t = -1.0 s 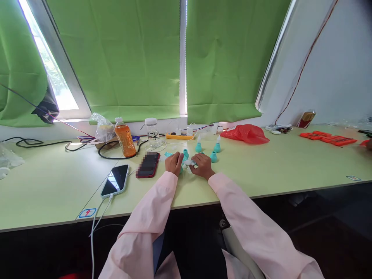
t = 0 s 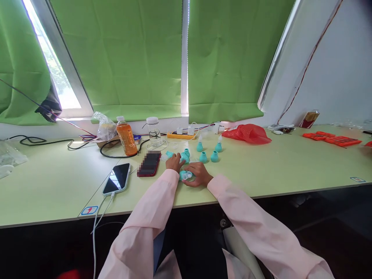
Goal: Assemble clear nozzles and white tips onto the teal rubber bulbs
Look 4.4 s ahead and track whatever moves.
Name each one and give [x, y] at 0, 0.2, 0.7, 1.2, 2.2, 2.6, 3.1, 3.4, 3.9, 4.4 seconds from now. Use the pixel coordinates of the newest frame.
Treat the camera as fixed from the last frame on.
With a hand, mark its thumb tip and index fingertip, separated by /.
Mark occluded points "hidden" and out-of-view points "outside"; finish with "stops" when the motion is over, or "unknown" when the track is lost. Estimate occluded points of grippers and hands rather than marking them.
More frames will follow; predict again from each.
teal rubber bulb: [188, 176] [188, 175] [192, 169] [212, 154] [198, 157] [197, 159] [198, 158] [205, 155] [197, 161] [200, 159]
teal rubber bulb: [182, 174] [182, 171] [181, 164] [193, 148] [195, 151] stops
clear plastic nozzle: [184, 175] [184, 175] [186, 168] [212, 151] [193, 153] [192, 154] [192, 153] [200, 147] [189, 157] [193, 153]
left hand: [186, 160]/[182, 158] [182, 156]/[181, 156] [181, 158]/[182, 156] [192, 148]/[192, 142] [191, 152]/[191, 152] [190, 155]/[190, 154] [187, 152]/[189, 154] [178, 149]/[180, 151] [180, 153]/[183, 153] [212, 209]/[213, 190]
right hand: [184, 178]/[185, 171] [183, 179]/[184, 173] [186, 169]/[187, 165] [205, 152]/[211, 147] [194, 156]/[196, 153] [193, 157]/[194, 155] [192, 157]/[195, 154] [199, 153]/[201, 150] [189, 161]/[193, 158] [192, 158]/[195, 154]

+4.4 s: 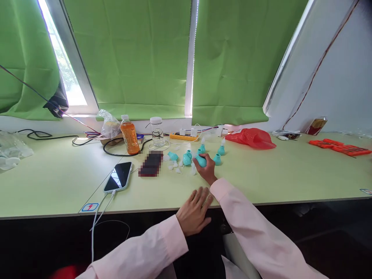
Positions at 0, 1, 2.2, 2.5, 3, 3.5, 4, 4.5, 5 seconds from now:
teal rubber bulb: [202, 161] [195, 166] [197, 167] [195, 170] [195, 170] [195, 170] hidden hidden hidden
teal rubber bulb: [221, 150] [221, 150] [221, 150] [221, 150] [222, 147] [232, 145] [194, 167] [196, 166] [196, 164]
clear plastic nozzle: [195, 155] [188, 161] [186, 172] [186, 168] [185, 167] hidden hidden hidden hidden
clear plastic nozzle: [223, 143] [223, 143] [223, 143] [223, 143] [223, 141] [241, 137] [190, 166] [190, 162] [189, 160]
left hand: [213, 214]/[215, 194] [186, 153]/[188, 158] [189, 182]/[189, 175] [185, 175]/[187, 168] [189, 175]/[185, 165] [192, 167]/[184, 163] [190, 157]/[183, 169] [178, 156]/[176, 156] [182, 156]/[182, 156]
right hand: [194, 160]/[198, 157] [188, 167]/[191, 163] [196, 160]/[198, 158] [194, 165]/[195, 164] [219, 143]/[221, 139] [228, 143]/[230, 139] [192, 174]/[188, 173] [193, 171]/[189, 169] [193, 169]/[188, 166]

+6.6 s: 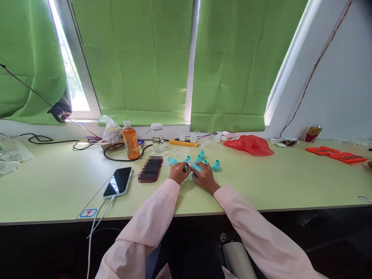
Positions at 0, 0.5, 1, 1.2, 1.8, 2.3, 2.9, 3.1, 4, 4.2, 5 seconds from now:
teal rubber bulb: [197, 167] [198, 167] [198, 167] [198, 168] [203, 166] [201, 167] [193, 175] [193, 176] [215, 162] stops
clear plastic nozzle: [191, 164] [192, 163] [193, 163] [193, 164] [198, 162] [196, 164] [187, 171] [182, 168] hidden hidden hidden
left hand: [189, 166]/[189, 167] [191, 165]/[192, 163] [191, 165]/[193, 165] [190, 165]/[191, 167] [181, 160]/[182, 161] [179, 165]/[183, 165] [191, 163]/[183, 174] [187, 158]/[179, 171] [192, 181]/[193, 171] [192, 181]/[190, 174] [184, 181]/[188, 181]
right hand: [194, 172]/[189, 168] [194, 171]/[190, 168] [194, 171]/[190, 166] [195, 171]/[190, 167] [200, 165]/[196, 159] [198, 168]/[196, 161] [188, 176]/[189, 172] [188, 177]/[188, 173] [212, 160]/[213, 160] [211, 161]/[212, 160] [213, 165]/[213, 163]

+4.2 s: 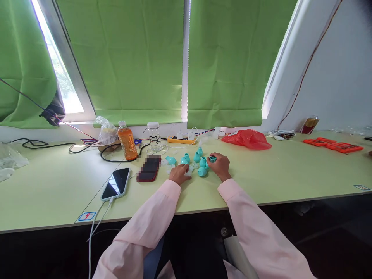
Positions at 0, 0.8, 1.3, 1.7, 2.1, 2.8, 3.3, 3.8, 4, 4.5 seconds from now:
teal rubber bulb: [200, 152] [200, 152] [200, 152] [200, 152] [200, 152] [200, 152] [199, 152] [189, 162] [184, 178] [186, 177]
clear plastic nozzle: [201, 144] [201, 144] [201, 144] [201, 144] [201, 144] [201, 144] [200, 144] [189, 162] [182, 172] [181, 171]
left hand: [191, 178]/[188, 172] [183, 179]/[187, 179] [188, 177]/[189, 175] [186, 176]/[188, 175] [187, 175]/[189, 174] [188, 174]/[189, 173] [188, 172]/[188, 172] [170, 153]/[177, 163] [185, 158]/[178, 169] [174, 154]/[172, 163]
right hand: [209, 158]/[210, 156] [212, 162]/[211, 160] [212, 162]/[212, 161] [209, 164]/[213, 163] [206, 176]/[206, 168] [203, 156]/[204, 153] [195, 147]/[196, 143] [188, 164]/[184, 163] [183, 180]/[180, 181] [185, 176]/[178, 174]

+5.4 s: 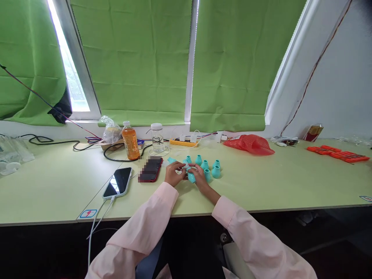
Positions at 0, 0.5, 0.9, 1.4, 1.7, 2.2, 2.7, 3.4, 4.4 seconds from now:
left hand: [184, 168]/[187, 166] [186, 167]/[187, 169] [186, 168]/[188, 169] [185, 168]/[186, 170] [187, 171]/[186, 174] [188, 173]/[186, 176] [187, 167]/[186, 169] [187, 168]/[188, 172] [185, 164]/[185, 168]

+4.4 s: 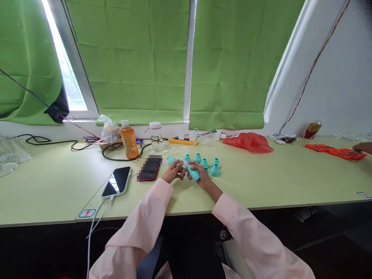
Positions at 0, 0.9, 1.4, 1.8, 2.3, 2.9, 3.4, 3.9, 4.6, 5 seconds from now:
teal rubber bulb: [194, 174] [192, 176] [189, 181] [186, 178] [185, 176] [224, 144] [226, 159] stops
clear plastic nozzle: [187, 165] [186, 167] [182, 174] [180, 171] [175, 169] [174, 165] [180, 171] [183, 175] hidden hidden
left hand: [184, 162]/[184, 166] [175, 164]/[175, 165] [183, 165]/[180, 177] [185, 168]/[178, 176] [181, 161]/[174, 171] [182, 166]/[178, 166] [182, 175]/[184, 170] [184, 179]/[186, 174] stops
right hand: [191, 168]/[190, 164] [187, 170]/[188, 166] [182, 174]/[186, 174] [180, 180]/[179, 178] [180, 177]/[183, 179] [220, 145]/[221, 143] [225, 157]/[226, 158] [221, 156]/[222, 151] [186, 178]/[186, 178] [189, 170]/[186, 165]

